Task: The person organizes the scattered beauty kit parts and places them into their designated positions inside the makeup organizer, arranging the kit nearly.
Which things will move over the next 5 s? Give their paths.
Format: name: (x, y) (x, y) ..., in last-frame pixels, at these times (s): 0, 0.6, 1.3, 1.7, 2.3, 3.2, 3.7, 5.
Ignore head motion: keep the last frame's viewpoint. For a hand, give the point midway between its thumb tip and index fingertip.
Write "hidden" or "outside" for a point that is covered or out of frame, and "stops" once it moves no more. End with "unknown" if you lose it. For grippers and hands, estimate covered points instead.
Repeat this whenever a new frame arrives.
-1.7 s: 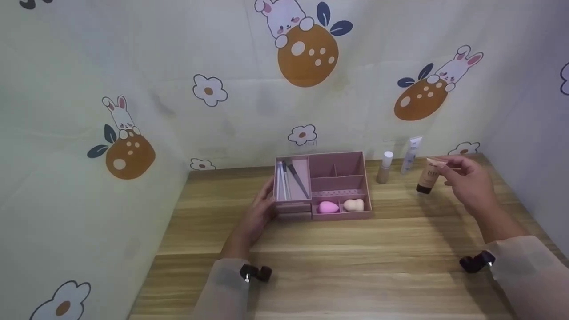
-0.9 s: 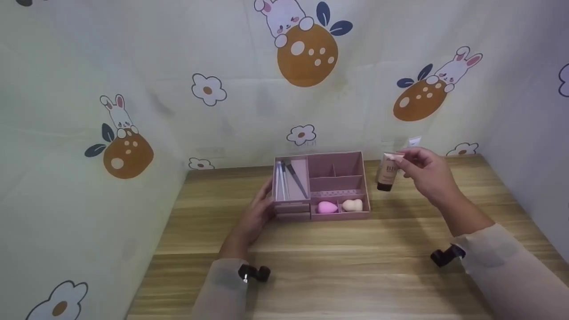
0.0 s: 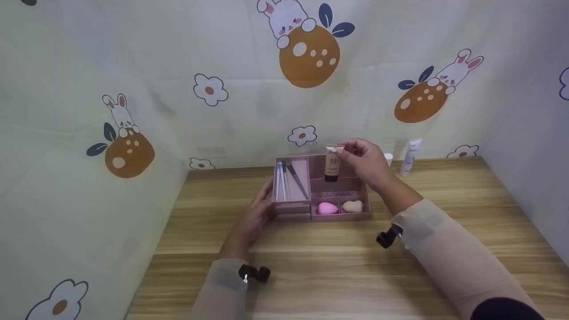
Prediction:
tan BB cream tube with black cap: (333, 164) (319, 159) (315, 169) stops
right hand: (333, 151) (320, 147) (315, 163) (317, 162) (335, 160) (389, 161) (407, 152) (414, 140)

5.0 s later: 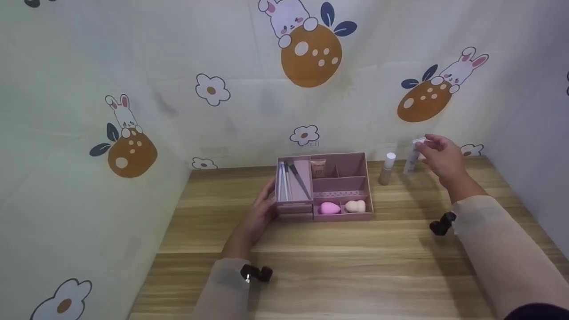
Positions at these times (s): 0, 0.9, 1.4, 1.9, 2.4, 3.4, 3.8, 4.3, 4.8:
white cosmetic tube: (413, 156) (412, 158) (414, 162) (408, 172) (397, 170) (362, 158) (348, 154) (339, 154) (333, 162)
right hand: (417, 140) (416, 143) (419, 147) (415, 157) (403, 154) (366, 141) (351, 137) (341, 139) (333, 150)

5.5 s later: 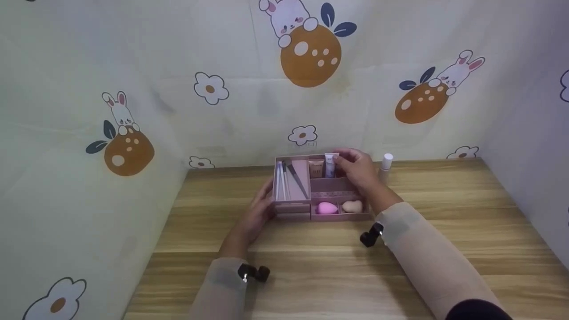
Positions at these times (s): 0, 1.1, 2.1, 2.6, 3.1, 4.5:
right hand: (330, 157) (367, 166) (391, 165) (391, 160) (383, 163) (385, 160)

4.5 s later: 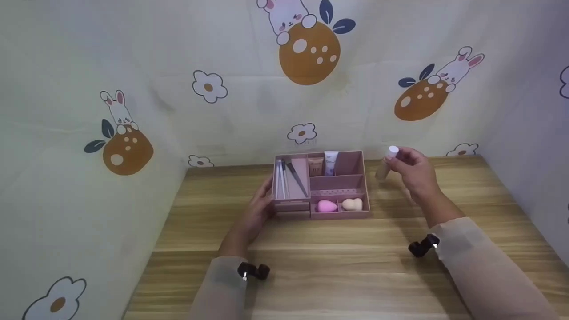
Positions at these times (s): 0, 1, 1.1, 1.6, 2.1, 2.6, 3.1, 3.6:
foundation bottle with white cap: (387, 163) (358, 152) (357, 153) (353, 157) (351, 162) stops
right hand: (385, 157) (358, 143) (356, 144) (351, 151) (349, 158) (347, 164) (348, 164) (355, 162)

